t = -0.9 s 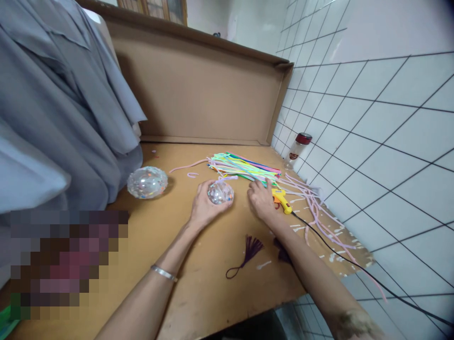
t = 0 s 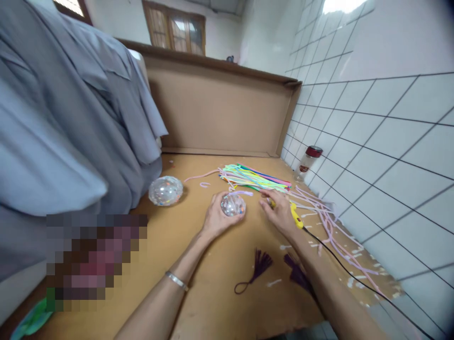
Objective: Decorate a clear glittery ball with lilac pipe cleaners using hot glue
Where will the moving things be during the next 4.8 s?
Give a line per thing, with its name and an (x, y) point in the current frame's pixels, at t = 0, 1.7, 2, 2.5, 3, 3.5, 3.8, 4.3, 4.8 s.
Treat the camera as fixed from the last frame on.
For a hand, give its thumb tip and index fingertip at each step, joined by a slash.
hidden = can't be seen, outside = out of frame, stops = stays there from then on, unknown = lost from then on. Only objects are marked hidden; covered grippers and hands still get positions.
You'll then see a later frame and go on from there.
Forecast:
lilac pipe cleaner: (240, 194) (255, 212) (254, 213) stops
right hand: (261, 201)/(258, 192) (243, 209)/(240, 208) (242, 210)/(239, 210) stops

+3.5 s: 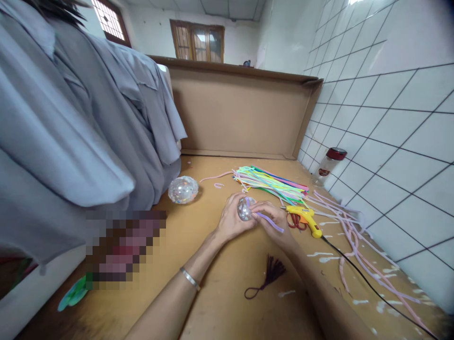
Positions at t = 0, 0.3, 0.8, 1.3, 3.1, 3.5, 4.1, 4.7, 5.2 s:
lilac pipe cleaner: (265, 218) (265, 219) (266, 219) (265, 219) (263, 218) (258, 210) (243, 195) (243, 190) (244, 190)
left hand: (253, 220)/(248, 199) (253, 220)/(247, 198) (254, 220)/(250, 201) (255, 220)/(251, 202) (255, 224)/(250, 200) (254, 222)/(248, 201) (249, 212)/(240, 195) (251, 219)/(242, 196) (251, 216)/(242, 195)
right hand: (254, 215)/(250, 215) (254, 214)/(249, 215) (253, 214)/(249, 214) (254, 214)/(249, 214) (254, 213)/(249, 212) (251, 215)/(249, 203) (239, 229)/(246, 198) (240, 226)/(247, 199) (247, 221)/(247, 198)

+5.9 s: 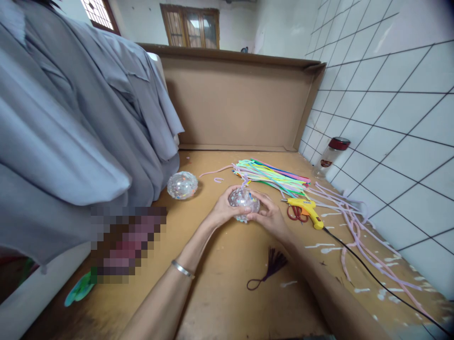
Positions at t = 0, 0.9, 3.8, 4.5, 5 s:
lilac pipe cleaner: (244, 183) (244, 186) (254, 194) (252, 194) (255, 196)
right hand: (247, 216)/(248, 193) (244, 217)/(247, 193) (261, 205)/(260, 211) (259, 206)/(254, 196) (260, 207)/(253, 206)

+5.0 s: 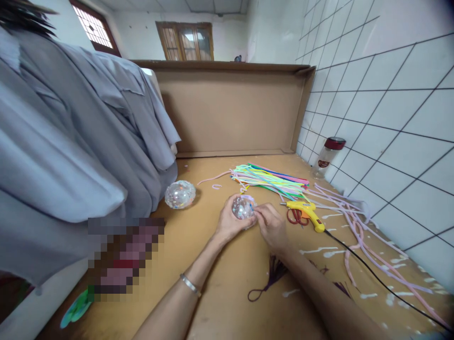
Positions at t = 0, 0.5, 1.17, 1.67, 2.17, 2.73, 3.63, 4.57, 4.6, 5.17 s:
yellow hot glue gun: (306, 209) (306, 209) (306, 209) (306, 209) (306, 209) (306, 209) (306, 209) (284, 195) (283, 195) (270, 186)
lilac pipe cleaner: (252, 202) (261, 205) (258, 212) (256, 212) (258, 204) (264, 211) (256, 208) (245, 196) stops
right hand: (257, 212)/(251, 212) (259, 207)/(254, 196) (261, 213)/(249, 211) (258, 214)/(249, 211) (258, 211)/(253, 198) (260, 210)/(252, 207) (262, 216)/(256, 216) unknown

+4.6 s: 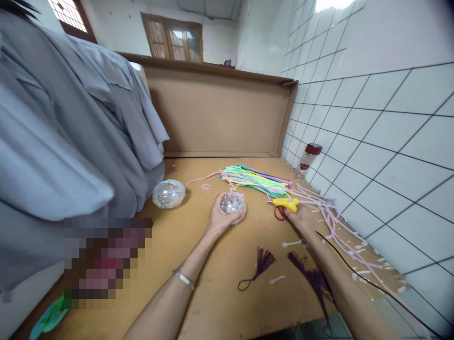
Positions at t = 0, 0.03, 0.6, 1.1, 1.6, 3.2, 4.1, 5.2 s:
yellow hot glue gun: (270, 193) (269, 192) (259, 185) (261, 190) (259, 190) (258, 191) (258, 190) (276, 195)

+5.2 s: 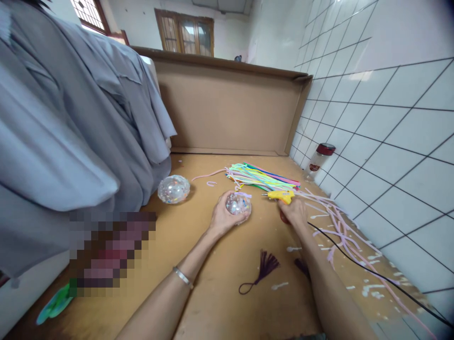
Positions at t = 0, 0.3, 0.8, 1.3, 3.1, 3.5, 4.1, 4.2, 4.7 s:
yellow hot glue gun: (282, 196) (281, 201) (286, 205) stops
lilac pipe cleaner: (243, 195) (244, 194) (246, 196) (254, 206) (246, 212) stops
right hand: (280, 199)/(287, 203) (280, 205)/(287, 206) (261, 197)/(261, 189) (248, 205)/(239, 201) (244, 212)/(236, 213) stops

